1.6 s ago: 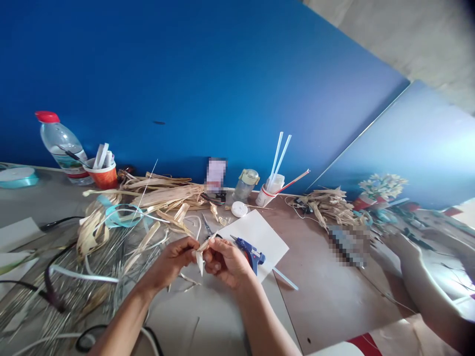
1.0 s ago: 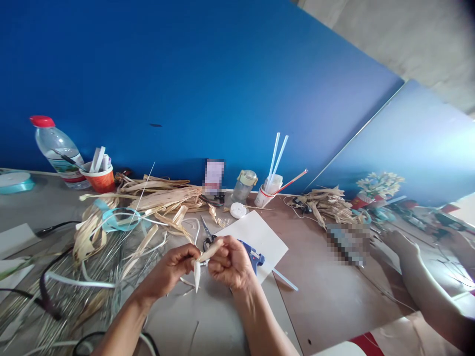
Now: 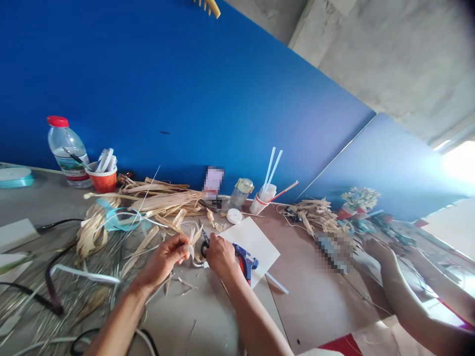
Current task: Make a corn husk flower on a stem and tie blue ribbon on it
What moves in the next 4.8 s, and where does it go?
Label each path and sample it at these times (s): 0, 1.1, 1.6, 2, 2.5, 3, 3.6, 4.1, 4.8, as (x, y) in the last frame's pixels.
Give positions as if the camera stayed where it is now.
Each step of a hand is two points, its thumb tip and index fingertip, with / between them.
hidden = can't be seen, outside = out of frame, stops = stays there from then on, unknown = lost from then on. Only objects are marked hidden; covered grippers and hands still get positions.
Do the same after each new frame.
corn husk flower on a stem: (191, 244) (189, 239) (195, 245) (198, 249) (200, 251) (201, 252) (205, 255) (203, 254) (201, 258)
black-handled scissors: (206, 243) (209, 246) (210, 255) (212, 253) (211, 260) (212, 258) (211, 257) (209, 255) (223, 249)
left hand: (191, 245)/(187, 253) (190, 242)/(187, 245) (194, 245)/(192, 250) (198, 248)/(195, 255) (198, 251)/(199, 255) (200, 251)/(200, 257) (205, 254)/(204, 261) (204, 252)/(204, 259) (200, 256)/(196, 262)
right hand: (212, 250)/(210, 243) (211, 260)/(203, 245) (207, 248)/(202, 260) (206, 256)/(195, 253) (206, 246)/(202, 268) (207, 245)/(209, 267) (207, 245)/(205, 276) (206, 245)/(203, 269) (218, 238)/(213, 258)

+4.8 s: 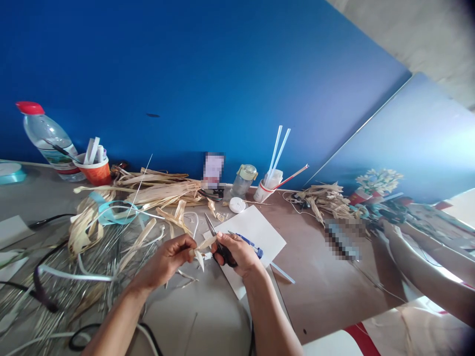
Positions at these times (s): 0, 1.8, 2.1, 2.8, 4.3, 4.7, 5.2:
corn husk flower on a stem: (198, 252) (199, 248) (199, 251) (198, 253) (180, 241) (185, 244) (184, 245)
black-handled scissors: (219, 245) (206, 252) (208, 253) (218, 246) hidden hidden (216, 228)
left hand: (197, 250)/(193, 257) (198, 247)/(196, 253) (199, 248)/(197, 256) (197, 250)/(192, 258) (183, 241)/(180, 247) (187, 243)/(186, 248) (182, 252)/(185, 249)
right hand: (216, 231)/(212, 251) (203, 240)/(200, 258) (203, 242)/(201, 258) (215, 234)/(211, 251) (203, 232)/(197, 229) (196, 237)/(198, 248) (197, 239)/(199, 250)

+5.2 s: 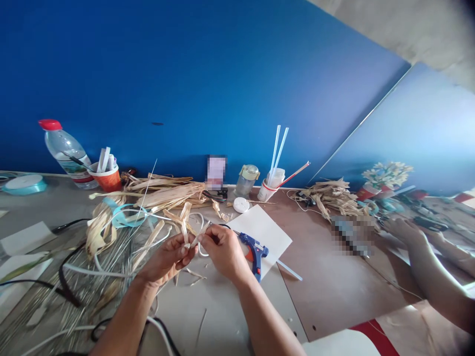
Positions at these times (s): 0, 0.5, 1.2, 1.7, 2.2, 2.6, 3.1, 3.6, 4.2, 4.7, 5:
corn husk flower on a stem: (191, 243) (187, 239) (188, 234) (194, 239) (196, 239) (196, 237) (191, 227) (194, 225) (195, 225) (196, 226) (196, 230)
blue hot glue gun: (255, 248) (255, 248) (255, 248) (255, 248) (255, 248) (255, 248) (255, 248) (255, 248) (263, 241) (237, 236) (224, 238)
left hand: (189, 250)/(192, 248) (187, 244)/(188, 246) (188, 242)/(191, 237) unknown
right hand: (203, 237)/(205, 248) (207, 230)/(212, 239) (207, 231)/(212, 241) (204, 235)/(210, 245) (205, 236)/(210, 247) (203, 234)/(207, 244) (249, 244)/(249, 249) (255, 258)/(258, 259) (259, 250)/(267, 253) (237, 252)/(243, 252) (222, 254)/(229, 250)

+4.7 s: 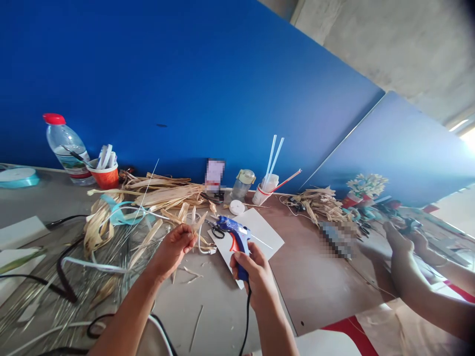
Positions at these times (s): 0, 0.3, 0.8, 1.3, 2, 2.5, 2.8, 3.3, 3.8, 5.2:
corn husk flower on a stem: (196, 224) (196, 228) (196, 227) (193, 223) (191, 221) (190, 223) (188, 223) (194, 224) (199, 228) (204, 232)
blue hot glue gun: (235, 234) (223, 237) (218, 239) (217, 238) (209, 237) (210, 239) (223, 239) (254, 230) (244, 232) (251, 237)
left hand: (195, 232)/(191, 237) (196, 234)/(191, 237) (195, 232)/(192, 235) (193, 231)/(189, 235) (193, 229)/(189, 231) (192, 229)/(187, 231) (191, 228)/(186, 230) (194, 231)/(191, 232) (198, 236)/(195, 239) (203, 238)/(204, 229)
right hand: (235, 249)/(241, 250) (221, 251)/(227, 248) (214, 255)/(222, 252) (215, 253)/(221, 253) (206, 253)/(210, 254) (205, 257)/(212, 257) (218, 253)/(223, 255) (252, 239)/(257, 240) (245, 235)/(241, 240) (212, 231)/(217, 243)

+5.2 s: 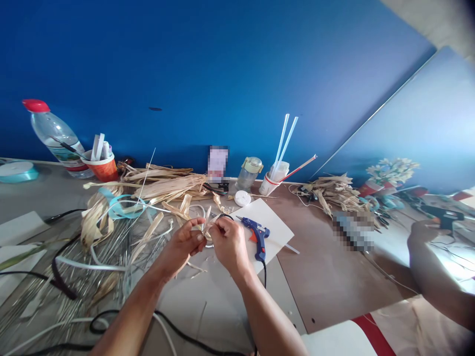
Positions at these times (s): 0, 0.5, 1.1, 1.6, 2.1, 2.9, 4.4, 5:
corn husk flower on a stem: (206, 227) (206, 227) (205, 225) (206, 227) (205, 231) (206, 234) (197, 235) (200, 232)
left hand: (205, 234)/(206, 223) (203, 233)/(205, 225) (204, 231)/(202, 212) (204, 233)/(206, 225) (202, 235)/(206, 230) (201, 243)/(201, 244) (200, 234)/(196, 240) (199, 231)/(198, 234)
right hand: (214, 226)/(220, 239) (217, 224)/(223, 236) (213, 225)/(219, 237) (212, 222)/(219, 235) (210, 223)/(212, 235) (209, 227)/(216, 242) (207, 227)/(206, 240) (205, 233)/(203, 237)

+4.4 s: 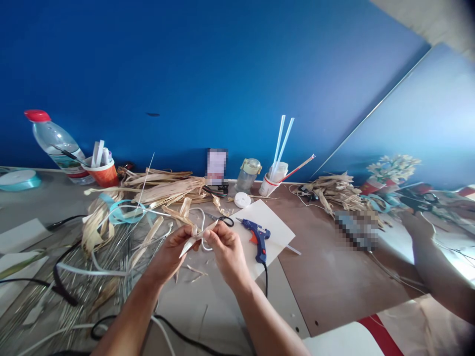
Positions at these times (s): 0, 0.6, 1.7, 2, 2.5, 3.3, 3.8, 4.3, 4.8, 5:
corn husk flower on a stem: (196, 238) (199, 235) (200, 240) (198, 238) (200, 239) (199, 237) (206, 248) (206, 253) (198, 232) (198, 231)
left hand: (199, 237)/(195, 243) (198, 234)/(198, 238) (199, 238)/(200, 242) (198, 236)/(198, 239) (199, 236)/(199, 239) (198, 240)/(199, 240) (204, 249)/(204, 254) (207, 255)/(204, 262) (195, 233)/(196, 235) (195, 232)/(195, 233)
right hand: (206, 230)/(205, 243) (204, 236)/(202, 240) (208, 235)/(211, 239) (206, 234)/(208, 239) (207, 231)/(211, 239) (231, 221)/(224, 212) (208, 241)/(206, 253) (202, 247)/(214, 255) (233, 216)/(231, 219) (215, 230)/(211, 232)

